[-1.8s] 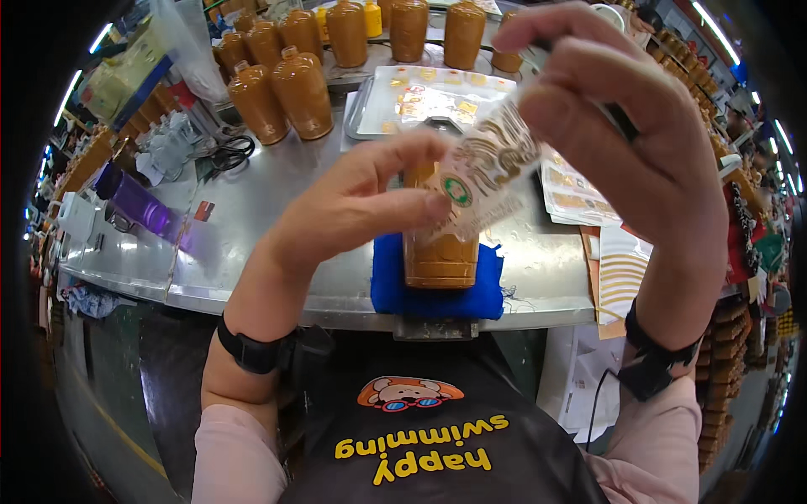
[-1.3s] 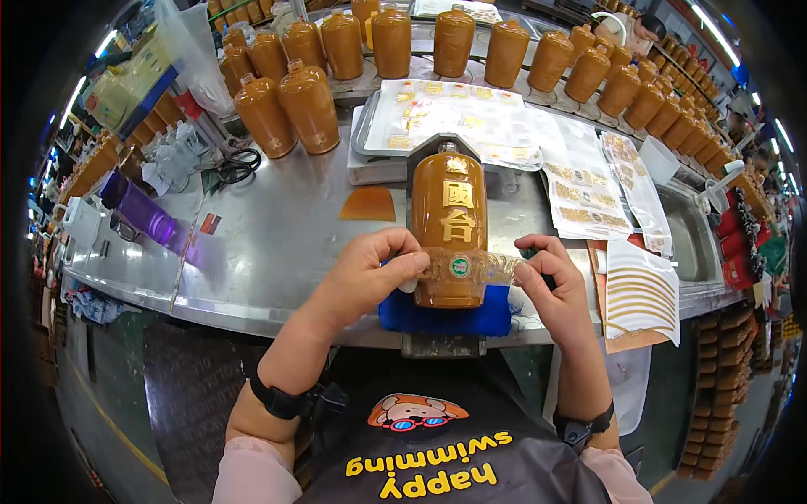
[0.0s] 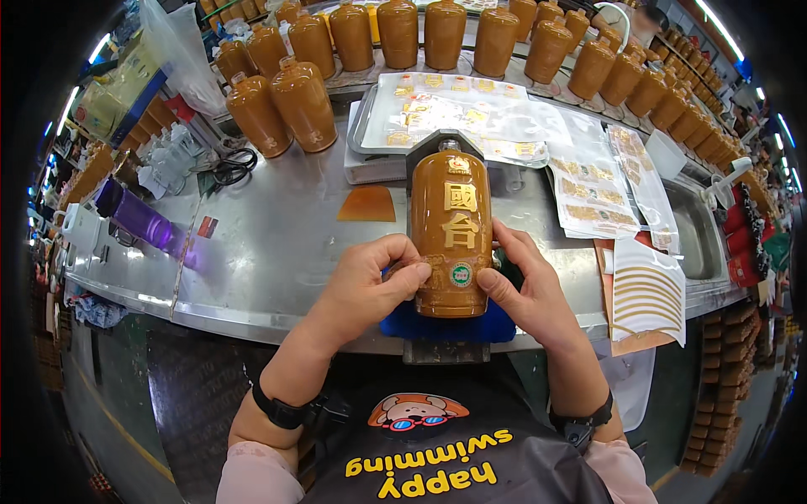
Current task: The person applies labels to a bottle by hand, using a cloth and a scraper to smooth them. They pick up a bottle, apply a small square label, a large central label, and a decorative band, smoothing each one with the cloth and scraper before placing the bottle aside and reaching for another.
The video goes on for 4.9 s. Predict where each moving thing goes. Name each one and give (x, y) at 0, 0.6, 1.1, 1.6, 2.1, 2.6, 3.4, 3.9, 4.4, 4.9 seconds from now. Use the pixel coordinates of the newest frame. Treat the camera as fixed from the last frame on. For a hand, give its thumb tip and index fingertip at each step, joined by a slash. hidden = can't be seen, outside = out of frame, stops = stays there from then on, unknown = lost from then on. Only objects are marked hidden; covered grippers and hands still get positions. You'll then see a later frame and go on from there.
brown ceramic bottle with gold characters: (451, 231) (449, 232) (444, 230) (423, 230) (434, 235) (455, 231) (480, 230) (478, 230) (470, 235) (456, 235)
gold decal label with green emblem: (459, 275) (457, 273) (458, 274) (477, 274) (473, 271) (437, 272) (451, 271) (444, 271) (438, 270) (430, 274)
green plastic scraper: (504, 263) (506, 266) (506, 267) (508, 277) (510, 279) (507, 278) (503, 277) (528, 263) (488, 280) (484, 283)
left hand: (426, 269)/(414, 279) (420, 270)/(410, 274) (424, 277)/(402, 222) (449, 322)/(461, 287) (460, 310)/(427, 231) (457, 321)/(410, 232) (462, 320)/(414, 230) (467, 312)/(482, 245) (456, 314)/(407, 222) (449, 315)/(399, 225)
right hand: (477, 275)/(491, 221) (472, 277)/(489, 220) (476, 279)/(489, 220) (477, 297)/(498, 226) (478, 294)/(496, 228) (486, 302)/(500, 246) (511, 263)/(506, 253) (510, 264)/(520, 244) (492, 290)/(490, 269) (488, 273)/(489, 256)

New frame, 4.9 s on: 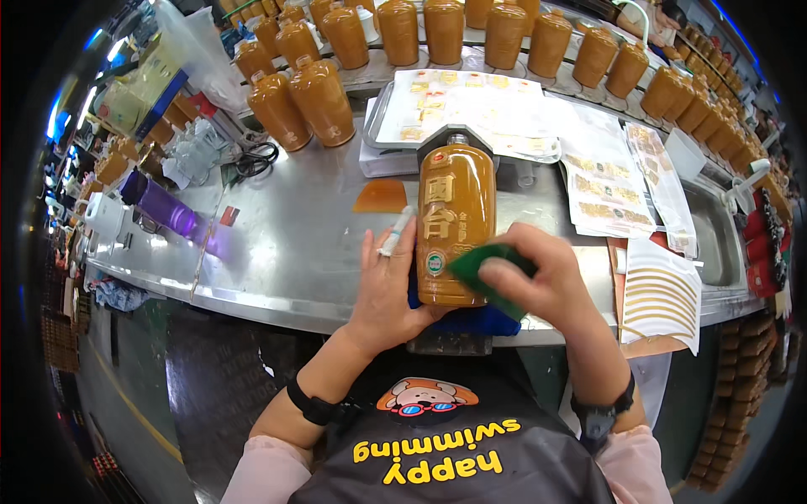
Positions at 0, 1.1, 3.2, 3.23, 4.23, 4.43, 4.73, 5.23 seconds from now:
gold decal label with green emblem: (439, 263) (474, 261) hidden hidden (467, 264) stops
green plastic scraper: (489, 273) (510, 283) (499, 275) (498, 275) (512, 290) stops
left hand: (457, 306)/(410, 215) (456, 306)/(421, 213) (472, 330)/(461, 262) (468, 328)/(460, 265) (454, 275)/(417, 206) (453, 272)/(417, 205) (461, 280)/(420, 205) (458, 273)/(420, 204)
right hand: (493, 263)/(495, 248) (507, 281)/(504, 259) (507, 256)/(509, 253) (505, 258)/(507, 256) (517, 277)/(513, 269) stops

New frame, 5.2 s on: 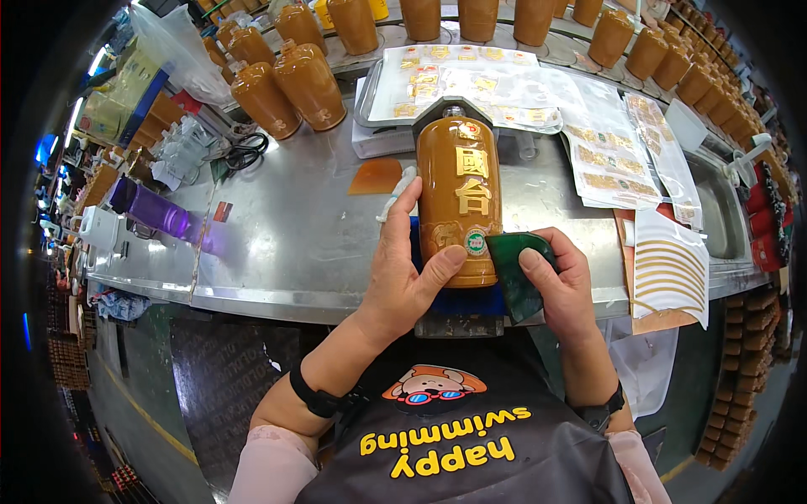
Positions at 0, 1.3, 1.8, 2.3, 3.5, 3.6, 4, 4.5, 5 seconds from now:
green plastic scraper: (520, 270) (538, 265) (539, 265) (548, 257) (522, 265) stops
left hand: (462, 254)/(415, 183) (410, 237)/(415, 213) (416, 243)/(413, 223) (411, 236)/(407, 236) (452, 262)/(418, 195) (452, 260)/(418, 196) (457, 263)/(418, 194) (454, 298)/(480, 288) (440, 292)/(415, 235)
right hand: (522, 252)/(517, 247) (543, 248)/(539, 241) (545, 249)/(541, 242) (553, 251)/(547, 211) (515, 295)/(479, 266) unknown

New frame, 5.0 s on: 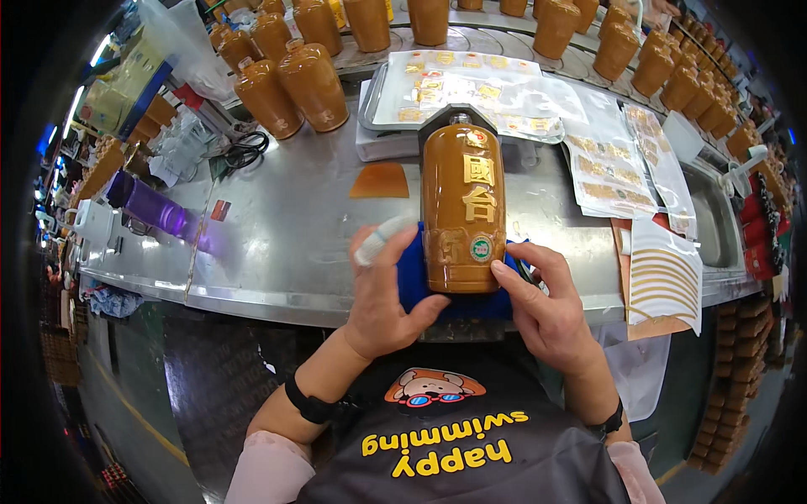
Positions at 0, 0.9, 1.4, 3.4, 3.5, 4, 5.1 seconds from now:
gold decal label with green emblem: (475, 248) (478, 246) (480, 245) (464, 237) (463, 236) (466, 234) (467, 241)
thin gold decal strip: hidden hidden hidden (646, 319) (647, 319) (655, 315) (471, 281)
left hand: (442, 297)/(420, 240) (476, 297)/(471, 240) (456, 297)/(456, 250) (444, 281)/(405, 210) (442, 281)/(405, 211) (439, 276)/(394, 210) (431, 280)/(427, 277)
right hand: (522, 303)/(495, 266) (507, 300)/(496, 256) (507, 296)/(499, 249) (649, 331)/(652, 315) (648, 331)/(652, 315) (655, 326)/(657, 324) (507, 274)/(519, 277)

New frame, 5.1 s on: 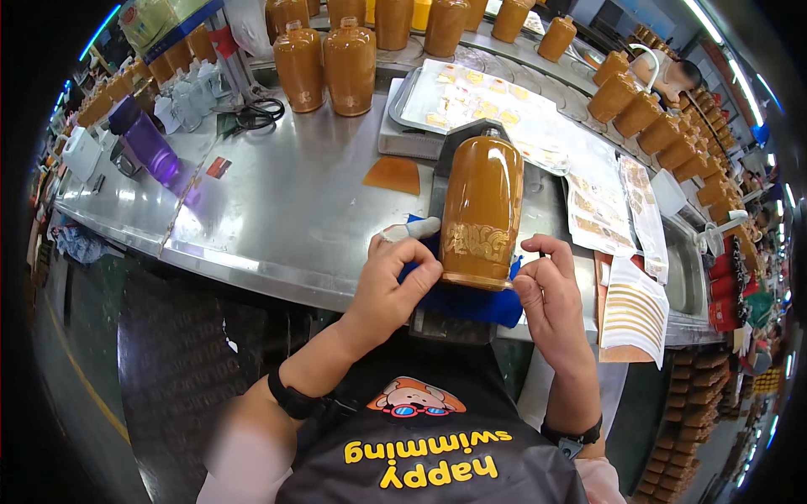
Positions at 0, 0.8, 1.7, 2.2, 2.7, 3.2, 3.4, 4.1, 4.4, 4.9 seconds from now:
gold decal label with green emblem: (480, 242) (482, 244) (481, 243) (480, 242) (481, 244) (489, 251) (494, 249) (501, 252) (489, 249) (480, 247)
green plastic scraper: hidden hidden hidden (529, 287) (535, 288) (543, 290) (545, 291) (554, 294) (563, 294) (561, 297)
thin gold decal strip: (477, 281) (485, 282) (474, 281) (482, 282) (497, 285) (503, 287) (497, 288) (500, 287) stops
left hand: (437, 274)/(430, 272) (468, 272)/(436, 212) (452, 266)/(436, 214) (429, 305)/(451, 296) (449, 312)/(464, 311) (461, 313)/(476, 317) (458, 303)/(468, 301) (475, 285)/(493, 265) (451, 297)/(464, 301) (449, 307)/(470, 310)
right hand: (513, 278)/(522, 283) (508, 286)/(519, 285) (494, 287)/(517, 285) (494, 287)/(518, 287) (504, 303)/(515, 292) (501, 305)/(515, 296) (514, 312)/(528, 304) (525, 307)/(533, 303) (541, 308)/(546, 303) (535, 305)/(542, 307)

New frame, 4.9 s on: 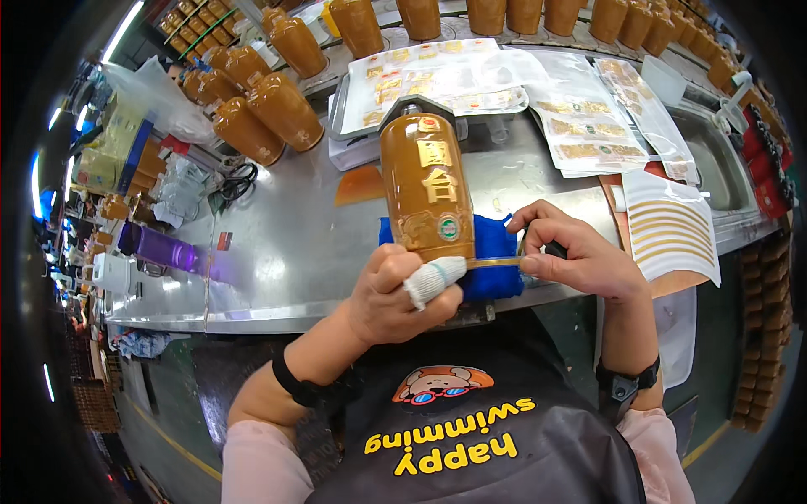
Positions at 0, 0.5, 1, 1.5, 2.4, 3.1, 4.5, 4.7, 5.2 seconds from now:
gold decal label with green emblem: (445, 228) (420, 232) (424, 233) (424, 232) (426, 230) (425, 230) hidden hidden hidden
thin gold decal strip: (487, 262) (477, 261) (481, 262) (488, 260) (479, 261) (485, 262) (472, 262) (467, 263) (448, 268)
left hand: (439, 297)/(453, 296) (427, 296)/(440, 293) (427, 295)/(436, 298) (441, 292)/(458, 293) (434, 298)/(442, 300) (443, 292)/(460, 295) (439, 289)/(458, 278) (448, 289)/(470, 285) (437, 270)/(424, 222)
right hand: (523, 269)/(538, 267) (519, 267)/(532, 263) (526, 264)/(540, 262) (523, 259)/(541, 260) (513, 259)/(527, 259) (508, 259)/(524, 259) (483, 261)/(496, 252) stops

